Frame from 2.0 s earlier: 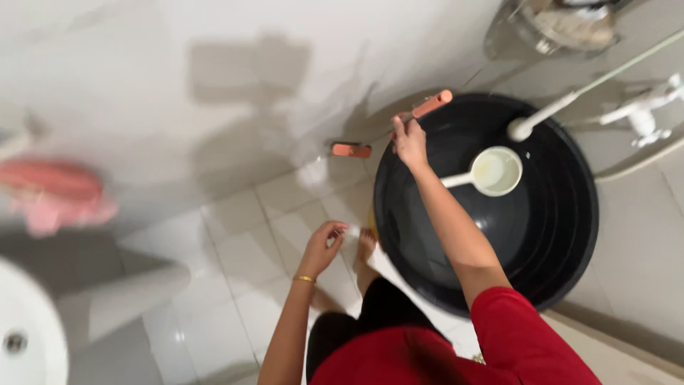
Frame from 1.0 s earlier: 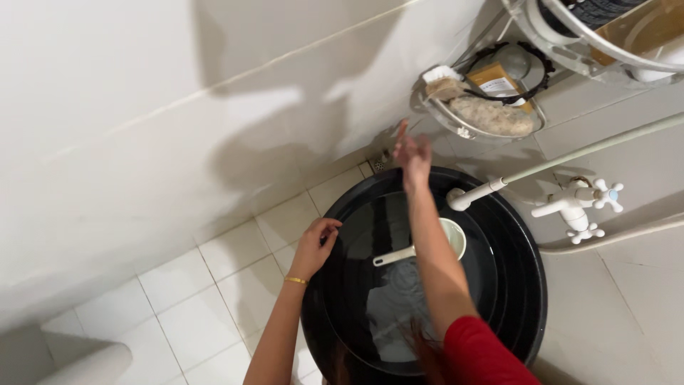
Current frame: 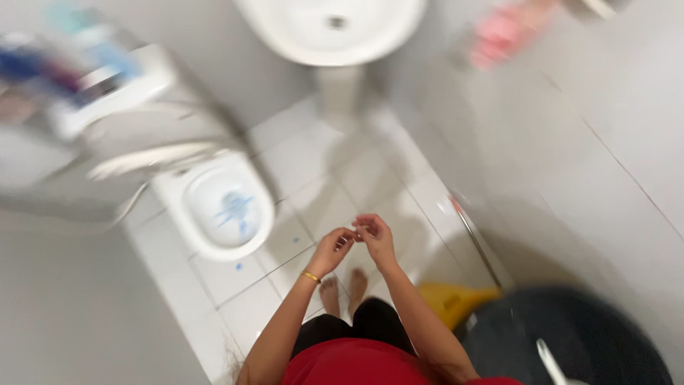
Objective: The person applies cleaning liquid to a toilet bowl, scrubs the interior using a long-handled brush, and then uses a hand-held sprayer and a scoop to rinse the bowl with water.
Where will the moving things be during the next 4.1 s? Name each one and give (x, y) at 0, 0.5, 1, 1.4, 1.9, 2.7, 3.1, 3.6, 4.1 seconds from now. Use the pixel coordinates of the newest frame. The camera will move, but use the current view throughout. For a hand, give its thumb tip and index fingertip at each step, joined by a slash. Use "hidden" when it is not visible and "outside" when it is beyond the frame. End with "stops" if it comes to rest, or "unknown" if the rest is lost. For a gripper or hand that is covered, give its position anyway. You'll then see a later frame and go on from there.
white hand-held sprayer with hose: hidden hidden hidden hidden outside outside (87, 244) (145, 246) (149, 283)
left hand: (353, 242)/(355, 237) (238, 282)/(241, 279) (103, 324)/(107, 320) (11, 301)/(12, 297) outside outside (75, 261)/(69, 254) (138, 256)/(148, 251) (144, 220)/(152, 236)
right hand: (360, 226)/(359, 219) (238, 259)/(235, 254) (97, 288)/(98, 286) (11, 240)/(10, 236) outside outside/(16, 255) (86, 275)/(99, 248) (132, 251)/(137, 251) (133, 289)/(141, 296)

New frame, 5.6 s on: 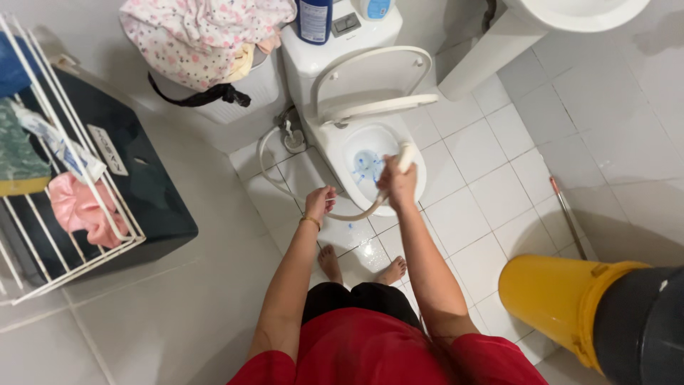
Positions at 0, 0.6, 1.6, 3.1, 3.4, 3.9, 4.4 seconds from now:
white hand-held sprayer with hose: (404, 161) (370, 162) (383, 160) (432, 217) (434, 227) (430, 226) (428, 197)
left hand: (328, 185)/(335, 189) (353, 230)/(333, 228) (314, 194)/(303, 192) (379, 232)/(364, 228) (379, 232)/(366, 229) (378, 235)/(369, 231) (380, 228)/(365, 229)
right hand: (386, 156)/(390, 166) (355, 162)/(360, 169) (372, 150)/(374, 162) (434, 203)/(433, 218) (438, 214)/(433, 226) (432, 213)/(430, 223) (424, 187)/(425, 203)

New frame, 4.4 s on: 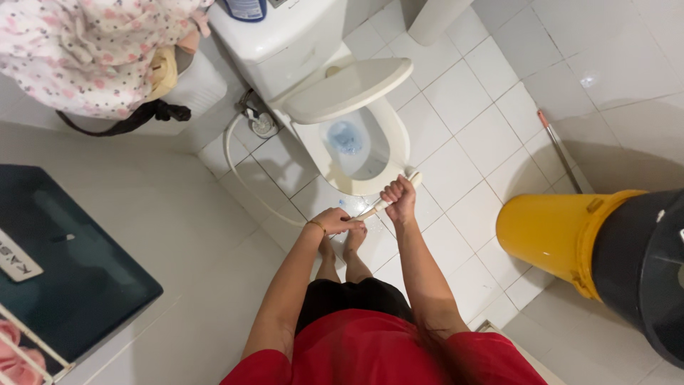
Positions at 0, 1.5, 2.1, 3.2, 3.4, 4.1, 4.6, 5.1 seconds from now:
white hand-held sprayer with hose: (407, 185) (357, 197) (374, 228) (377, 214) (373, 196) (374, 212) (333, 197) (334, 206)
left hand: (363, 227)/(349, 228) (367, 207)/(352, 207) (376, 233)/(359, 235) (379, 220)/(365, 217) (377, 203)/(362, 203) (374, 216)/(358, 216) (340, 204)/(319, 212) (339, 210)/(320, 217)
right hand: (401, 175)/(405, 192) (374, 191)/(346, 189) (388, 198)/(380, 194) (404, 209)/(399, 211) (405, 211)/(396, 210) (412, 192)/(399, 185) (389, 200)/(379, 197) (398, 172)/(386, 166)

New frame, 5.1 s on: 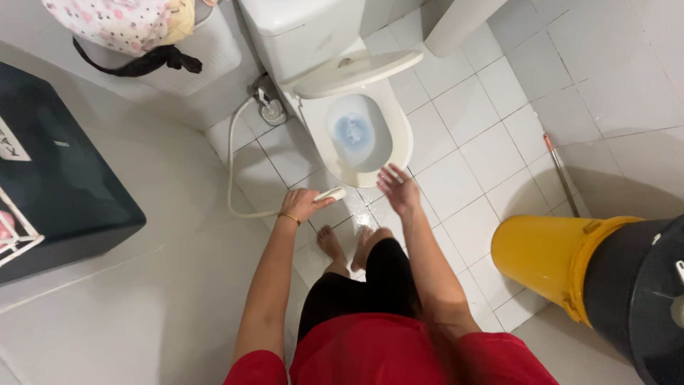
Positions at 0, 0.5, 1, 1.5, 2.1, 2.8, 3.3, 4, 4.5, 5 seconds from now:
white hand-held sprayer with hose: (330, 196) (334, 188) (325, 165) (288, 133) (312, 143) (336, 174) (332, 172) (348, 207) (390, 219) (373, 199)
left hand: (334, 200)/(315, 205) (337, 195)/(323, 199) (324, 173)/(311, 179) (285, 137)/(278, 155) (315, 152)/(303, 149) (341, 183)/(322, 177) (339, 178)/(323, 175) (353, 211)/(335, 218) (394, 227)/(376, 226) (376, 201)/(356, 207)
right hand: (399, 172)/(389, 165) (416, 179)/(408, 171) (413, 168)/(404, 165) (402, 183)/(392, 179) (408, 180)/(399, 175) (409, 197)/(400, 193) (415, 198)/(405, 195) (417, 202)/(408, 200) (432, 210)/(422, 207) (435, 212)/(425, 209)

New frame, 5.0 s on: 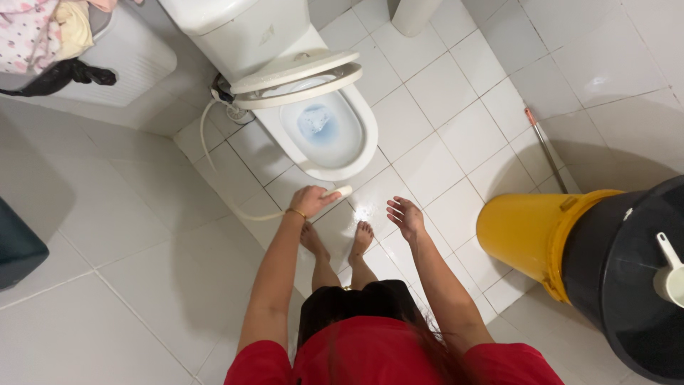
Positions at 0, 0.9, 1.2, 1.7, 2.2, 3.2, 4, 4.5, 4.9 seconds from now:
white hand-held sprayer with hose: (338, 194) (324, 173) (318, 194) (308, 215) (307, 216) (339, 221) (365, 229) (356, 237) (288, 190)
left hand: (340, 196)/(322, 204) (328, 177)/(312, 189) (324, 196)/(302, 205) (314, 219)/(294, 224) (314, 220)/(292, 221) (343, 227)/(320, 229) (366, 234)/(350, 228) (359, 245)/(343, 242) (288, 197)/(285, 187)
right hand: (404, 200)/(395, 198) (398, 202)/(390, 201) (388, 199)/(379, 197) (387, 207)/(380, 205) (416, 211)/(408, 207) (439, 213)/(432, 210) (413, 210)/(405, 205) (365, 195)/(364, 201) (291, 202)/(283, 196)

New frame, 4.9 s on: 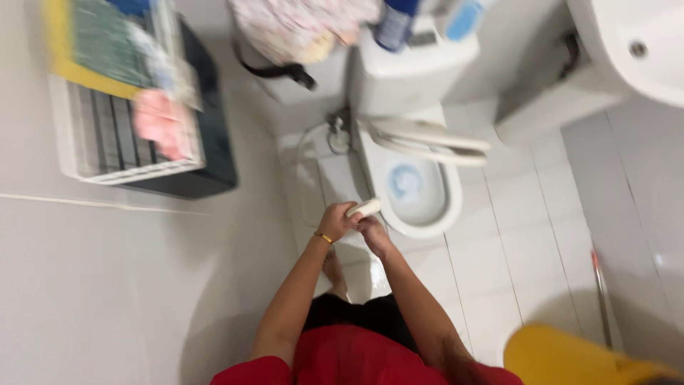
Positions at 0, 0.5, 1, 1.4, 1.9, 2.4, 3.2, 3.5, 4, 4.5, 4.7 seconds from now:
white hand-held sprayer with hose: (363, 210) (319, 106) outside outside (207, 25) (225, 48) outside outside hidden hidden hidden
left hand: (364, 216)/(360, 206) (277, 121)/(267, 110) (276, 122)/(257, 112) (280, 123)/(263, 112) (255, 149)/(237, 142) (247, 188)/(232, 185) (247, 113)/(234, 105) (269, 101)/(261, 90) (395, 196)/(396, 186) (498, 288)/(505, 281) (543, 322)/(546, 320)
right hand: (354, 220)/(349, 211) (287, 129)/(286, 129) (184, 29)/(184, 16) (194, 53)/(191, 15) (208, 64)/(203, 58) (219, 68)/(216, 61) (149, 6)/outside (196, 31)/(192, 1) (395, 142)/(390, 139) (526, 287)/(521, 281) (568, 336)/(563, 330)

